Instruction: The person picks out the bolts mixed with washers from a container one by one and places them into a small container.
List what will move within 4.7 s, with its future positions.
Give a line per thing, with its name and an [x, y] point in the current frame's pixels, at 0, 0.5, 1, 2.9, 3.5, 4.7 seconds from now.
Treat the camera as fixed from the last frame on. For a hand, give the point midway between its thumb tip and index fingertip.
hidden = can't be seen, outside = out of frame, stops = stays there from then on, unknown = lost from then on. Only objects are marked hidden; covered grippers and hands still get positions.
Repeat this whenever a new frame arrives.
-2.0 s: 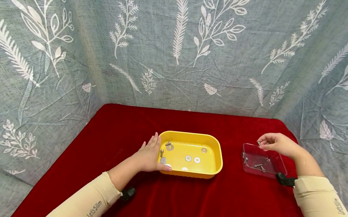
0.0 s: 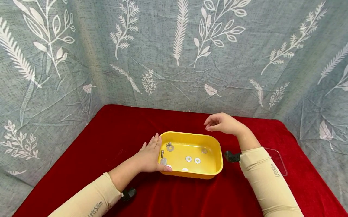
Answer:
silver hex bolt: [162, 154] [162, 154] [162, 154] [162, 154] [166, 150] [177, 138]
right hand: [198, 127] [179, 132] [165, 142] [155, 153] [159, 152] [170, 140]

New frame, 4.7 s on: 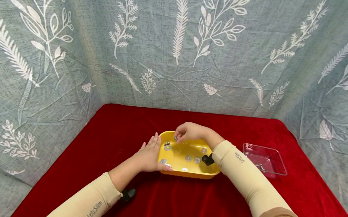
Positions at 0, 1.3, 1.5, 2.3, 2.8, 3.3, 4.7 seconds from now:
silver hex bolt: [176, 138] [216, 121] [226, 121] [256, 133] [263, 142] [252, 157] hidden
right hand: [170, 140] [208, 122] [218, 123] [247, 135] [254, 144] [255, 148] [202, 127]

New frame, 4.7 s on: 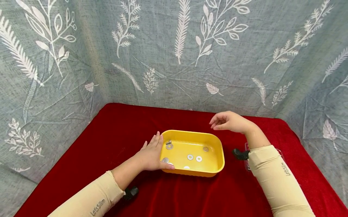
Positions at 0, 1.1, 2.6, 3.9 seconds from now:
right hand: [204, 127] [170, 137] [166, 145] [168, 145]

